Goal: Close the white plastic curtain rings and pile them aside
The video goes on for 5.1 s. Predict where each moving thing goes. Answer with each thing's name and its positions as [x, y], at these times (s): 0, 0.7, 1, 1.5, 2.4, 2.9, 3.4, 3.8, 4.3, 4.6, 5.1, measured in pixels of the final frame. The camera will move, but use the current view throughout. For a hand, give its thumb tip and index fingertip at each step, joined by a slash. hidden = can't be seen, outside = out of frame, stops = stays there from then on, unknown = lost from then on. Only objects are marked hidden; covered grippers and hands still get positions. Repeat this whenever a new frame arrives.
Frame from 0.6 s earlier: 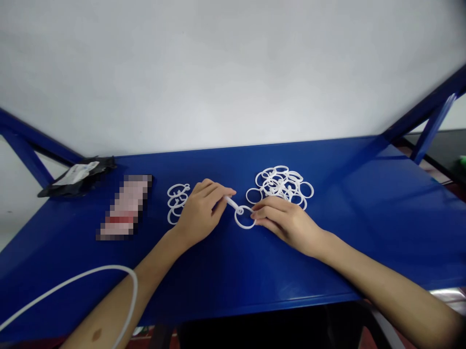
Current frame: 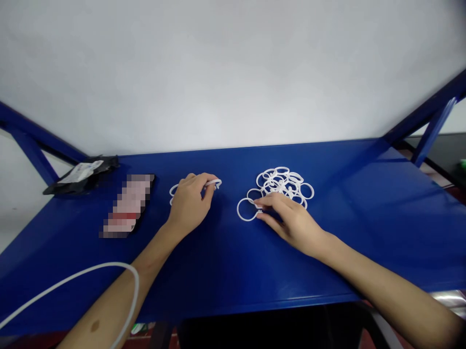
white plastic curtain ring: [248, 209] [251, 210] [251, 208] [247, 210] [276, 185] [295, 184] [289, 169] hidden hidden hidden hidden
white plastic curtain ring: [213, 184] [212, 193] [211, 191] [210, 190] [210, 190] [211, 191] [212, 191] [220, 188] [243, 209] [245, 210] [258, 194]
left hand: [212, 183]/[217, 181] [209, 184]/[213, 181] [207, 185]/[210, 182] [206, 186]/[213, 183] [207, 185]/[209, 182] [208, 183]/[207, 184] [210, 183]/[208, 185] [212, 183]/[212, 189] [234, 202]/[230, 214] [235, 203]/[230, 217] [199, 178]/[194, 177]
right hand: [260, 215]/[255, 206] [265, 211]/[258, 210] [266, 212]/[262, 213] [263, 212]/[258, 213] [283, 187]/[278, 185] [288, 182]/[284, 178] [300, 174]/[300, 172] [294, 176]/[295, 176] [258, 219]/[250, 210] [260, 218]/[251, 212] [275, 200]/[265, 197]

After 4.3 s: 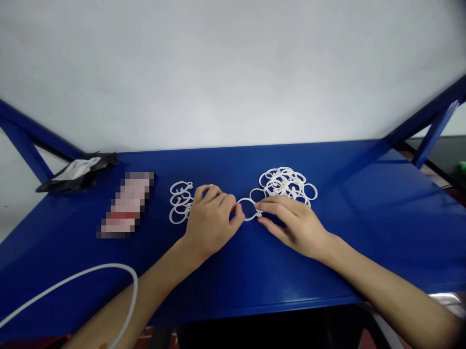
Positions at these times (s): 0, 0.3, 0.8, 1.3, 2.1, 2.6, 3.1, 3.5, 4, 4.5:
white plastic curtain ring: [247, 209] [250, 210] [263, 194] [297, 164] hidden hidden hidden hidden hidden hidden
white plastic curtain ring: [180, 188] [180, 188] [180, 188] [180, 188] [192, 181] [245, 211] [254, 213] [263, 217] [262, 222] [287, 188]
left hand: [237, 202]/[233, 214] [239, 203]/[234, 218] [201, 177]/[196, 176] [194, 184]/[187, 178] [198, 180]/[196, 171] [253, 218]/[251, 200] [256, 216]/[256, 216] [255, 215]/[255, 217] [254, 219]/[252, 230] [183, 187]/[185, 181]
right hand: [263, 220]/[254, 210] [265, 219]/[255, 212] [281, 200]/[271, 198] [310, 168]/[307, 166] [307, 193]/[307, 189] [279, 205]/[277, 203] [265, 218]/[262, 215] [266, 219]/[263, 221] [262, 225]/[262, 231] [280, 191]/[275, 189]

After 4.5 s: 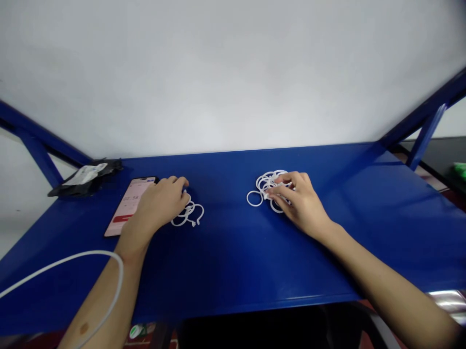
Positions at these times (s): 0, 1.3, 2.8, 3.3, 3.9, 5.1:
white plastic curtain ring: hidden [244, 215] [238, 193] [253, 187] stops
white plastic curtain ring: [186, 208] [186, 208] [186, 208] [186, 208] [186, 208] [254, 213]
left hand: [183, 190]/[185, 184] [242, 214]/[245, 207] [237, 185]/[239, 190] [255, 178]/[256, 181] [192, 199]/[199, 190] [247, 212]/[248, 205]
right hand: [275, 192]/[270, 191] [256, 221]/[252, 211] [280, 192]/[275, 187] [282, 190]/[277, 189] [276, 198]/[271, 198] [260, 217]/[257, 217]

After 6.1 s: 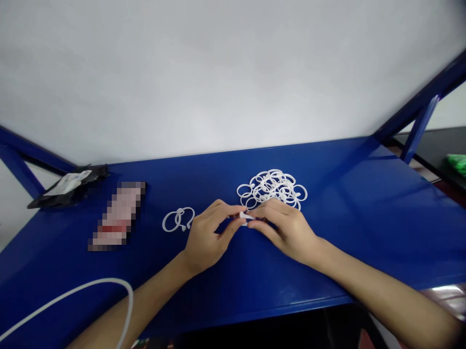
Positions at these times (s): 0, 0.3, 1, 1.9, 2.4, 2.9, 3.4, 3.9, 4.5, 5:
white plastic curtain ring: [246, 218] [232, 189] [245, 178] stops
white plastic curtain ring: [171, 221] [171, 221] [171, 221] [171, 221] [198, 193] [240, 221] [246, 227] [247, 231] [236, 192] [253, 171]
left hand: [241, 217]/[246, 211] [234, 182]/[237, 180] [250, 169]/[256, 172] [192, 206]/[193, 208] [195, 190]/[192, 190] [238, 231]/[237, 210] [243, 223]/[245, 225] [241, 228]/[245, 240] [236, 181]/[243, 183] [257, 164]/[263, 172]
right hand: [252, 223]/[248, 217] [253, 220]/[247, 212] [254, 224]/[247, 218] [249, 230]/[244, 226] [248, 232]/[243, 228] [250, 223]/[247, 217] [249, 227]/[247, 226] [252, 234]/[253, 243] [264, 203]/[262, 189] [278, 194]/[274, 187]

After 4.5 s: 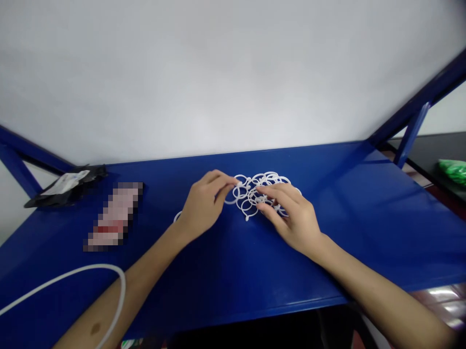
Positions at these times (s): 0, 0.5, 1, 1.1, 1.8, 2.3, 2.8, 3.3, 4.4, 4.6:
white plastic curtain ring: [232, 194] [249, 174] stops
white plastic curtain ring: [183, 221] [183, 221] [183, 221] [183, 221] [233, 217] [244, 229] [245, 230] [241, 211] [253, 170] [252, 170]
left hand: [231, 183]/[238, 185] [254, 167]/[260, 174] [236, 162]/[243, 162] [210, 173]/[224, 173] [230, 208]/[227, 211] [240, 224]/[243, 228] [242, 227]/[246, 229] [240, 219]/[240, 221] [225, 205]/[228, 201] [226, 205]/[228, 200]
right hand: [258, 205]/[256, 192] [271, 196]/[268, 190] [274, 192]/[268, 187] [272, 194]/[266, 189] [244, 223]/[244, 217] [248, 228]/[240, 225] [255, 228]/[243, 216] [254, 222]/[249, 212] [260, 167]/[261, 171] [263, 176]/[264, 178]

